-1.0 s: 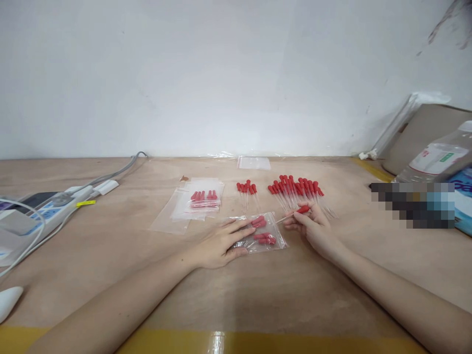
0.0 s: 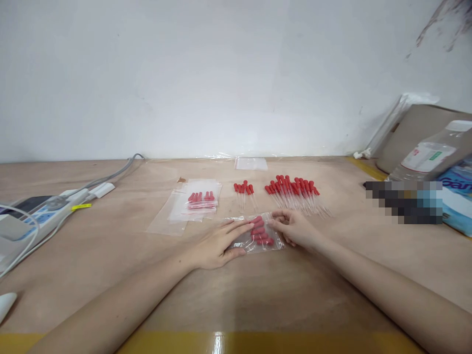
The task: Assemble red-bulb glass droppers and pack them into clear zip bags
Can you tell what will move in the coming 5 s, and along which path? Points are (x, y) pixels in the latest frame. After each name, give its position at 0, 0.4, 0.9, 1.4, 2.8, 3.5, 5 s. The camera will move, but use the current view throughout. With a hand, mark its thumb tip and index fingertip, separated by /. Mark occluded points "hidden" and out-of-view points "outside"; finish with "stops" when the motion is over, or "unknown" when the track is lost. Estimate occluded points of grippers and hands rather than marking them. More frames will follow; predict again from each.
clear zip bag: (255, 233) (268, 225) (219, 193) (215, 197) stops
clear zip bag: (168, 213) (168, 213) (168, 210) (160, 207) (248, 237) (249, 237) (257, 234)
red-bulb glass dropper: (253, 196) (253, 196) (256, 194) (258, 192) (287, 213) (266, 230) (262, 240)
red-bulb glass dropper: hidden hidden hidden (251, 196) (251, 196) (251, 196) (262, 187)
left hand: (246, 252)/(257, 224) (228, 218)/(231, 200) (176, 199)/(164, 196) (159, 191)/(155, 190) (253, 257)/(261, 234) (251, 250)/(257, 223) (247, 248)/(256, 241)
right hand: (267, 221)/(270, 218) (278, 209)/(274, 211) (227, 189)/(228, 187) (253, 195)/(256, 195) (286, 208)/(298, 199) (274, 234)/(274, 229) (263, 183)/(265, 169)

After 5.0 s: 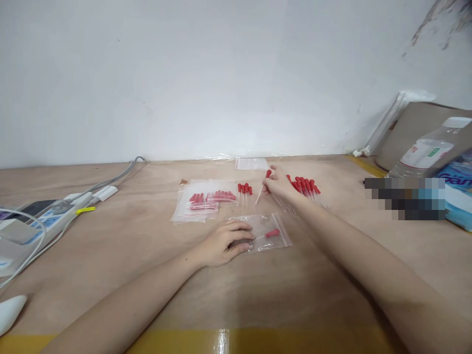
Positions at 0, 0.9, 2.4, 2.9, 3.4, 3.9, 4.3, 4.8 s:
red-bulb glass dropper: (263, 187) (273, 226) (257, 237) (257, 235) (257, 235) (257, 235) hidden hidden
red-bulb glass dropper: (251, 198) (251, 198) (251, 198) (251, 197) (278, 197) (293, 210) (287, 217) (262, 227)
left hand: (249, 247)/(258, 240) (249, 247)/(257, 231) (248, 247)/(257, 229) (249, 248)/(257, 236) (245, 242)/(257, 235) (246, 246)/(257, 234) (248, 245)/(257, 229) (248, 245)/(256, 226)
right hand: (263, 182)/(266, 169) (288, 219)/(287, 217) (278, 238)/(271, 241) (253, 199)/(255, 189) (276, 192)/(280, 175) (290, 206)/(303, 199) (294, 209)/(299, 207) (275, 225)/(273, 226)

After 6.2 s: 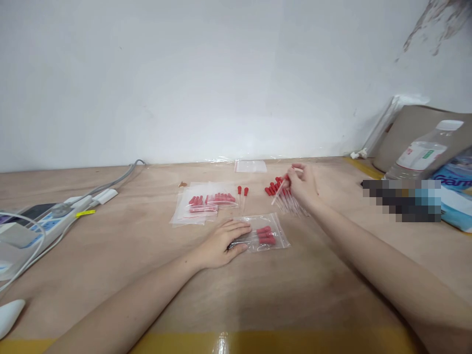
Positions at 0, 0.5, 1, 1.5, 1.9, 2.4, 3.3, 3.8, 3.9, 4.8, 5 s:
red-bulb glass dropper: (281, 188) (287, 210) (294, 208) (265, 223) (256, 226) (254, 225) hidden hidden hidden hidden hidden
red-bulb glass dropper: (245, 199) (245, 199) (245, 199) (245, 199) (245, 199) (245, 199) (297, 202) (293, 203) (289, 206) (265, 216) (261, 218)
left hand: (247, 247)/(256, 230) (248, 246)/(256, 230) (248, 247)/(256, 231) (247, 246)/(252, 220) (247, 246)/(253, 220) (247, 246)/(256, 230) stops
right hand: (288, 168)/(290, 166) (295, 200)/(301, 200) (307, 194)/(314, 196) (276, 220)/(279, 218) (265, 221)/(263, 225) (262, 197)/(261, 195) (304, 191)/(313, 191) (295, 196)/(303, 195) (294, 197)/(302, 197) (268, 215)/(274, 213) (266, 214)/(270, 211)

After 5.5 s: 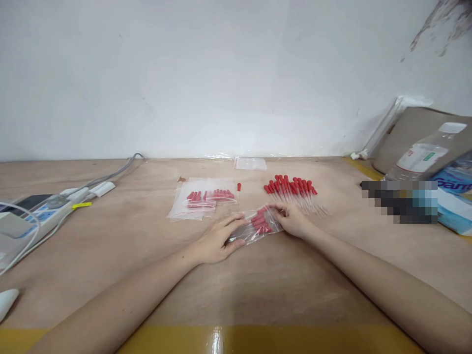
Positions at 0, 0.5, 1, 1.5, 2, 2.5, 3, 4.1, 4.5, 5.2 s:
clear zip bag: (254, 226) (254, 225) (255, 226) (253, 226) (256, 226) (255, 227) (255, 227) (254, 185) (224, 192) (224, 191)
clear zip bag: hidden hidden hidden hidden hidden hidden (180, 201) (180, 199) (183, 199) (199, 177)
red-bulb glass dropper: (239, 194) (239, 194) (239, 194) (239, 194) (239, 194) (239, 194) (239, 194) hidden hidden (253, 197)
left hand: (244, 241)/(252, 223) (244, 242)/(253, 225) (245, 243)/(253, 222) (245, 243)/(254, 221) (244, 244)/(253, 221) (245, 245)/(257, 224) (246, 246)/(258, 226) (180, 187)/(176, 186) (184, 200)/(177, 198) (192, 175)/(196, 179)
right hand: (269, 213)/(265, 210) (267, 213)/(261, 211) (264, 212)/(269, 216) (263, 218)/(261, 214) (266, 211)/(265, 213) (265, 215)/(267, 217) (263, 226)/(268, 225) (269, 184)/(267, 180) (233, 196)/(236, 201) (252, 203)/(257, 195)

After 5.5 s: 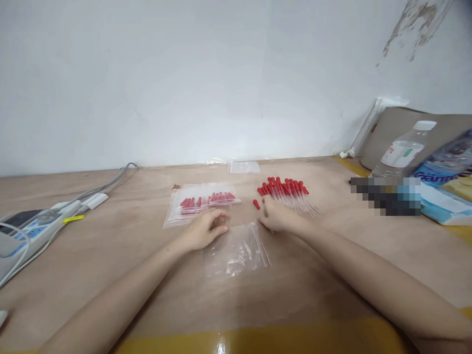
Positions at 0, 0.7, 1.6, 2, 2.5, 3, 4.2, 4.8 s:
clear zip bag: (236, 250) (241, 239) (237, 238) (243, 230) (247, 226) (246, 227) hidden (245, 228)
red-bulb glass dropper: (260, 211) (281, 212) (256, 239) (260, 226) (254, 231) (250, 237) stops
left hand: (231, 224)/(230, 221) (250, 256)/(260, 238) (247, 253)/(257, 227) (242, 244)/(253, 226) (238, 240)/(248, 227) (238, 241)/(248, 232) unknown
right hand: (262, 219)/(263, 210) (279, 206)/(287, 192) (267, 242)/(270, 237) (266, 230)/(270, 227) (268, 231)/(263, 231) (269, 237)/(262, 236) (268, 185)/(274, 186) (287, 182)/(293, 184)

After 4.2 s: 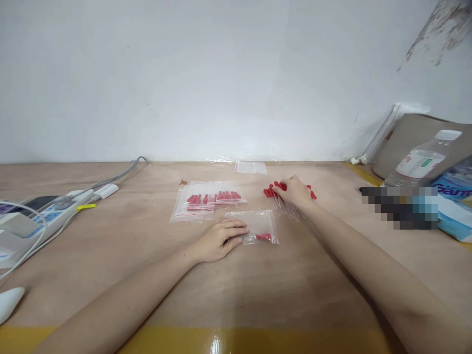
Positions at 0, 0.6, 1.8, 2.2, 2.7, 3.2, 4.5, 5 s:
red-bulb glass dropper: (285, 191) (292, 196) (258, 230) (254, 233) stops
red-bulb glass dropper: hidden hidden hidden hidden hidden (279, 190) (253, 231) (253, 231)
right hand: (274, 186)/(280, 188) (295, 185)/(301, 187) (267, 230)/(269, 231) (272, 226)/(271, 230) (279, 208)/(281, 209) (276, 184)/(277, 183) (279, 203)/(276, 204) (271, 184)/(274, 183)

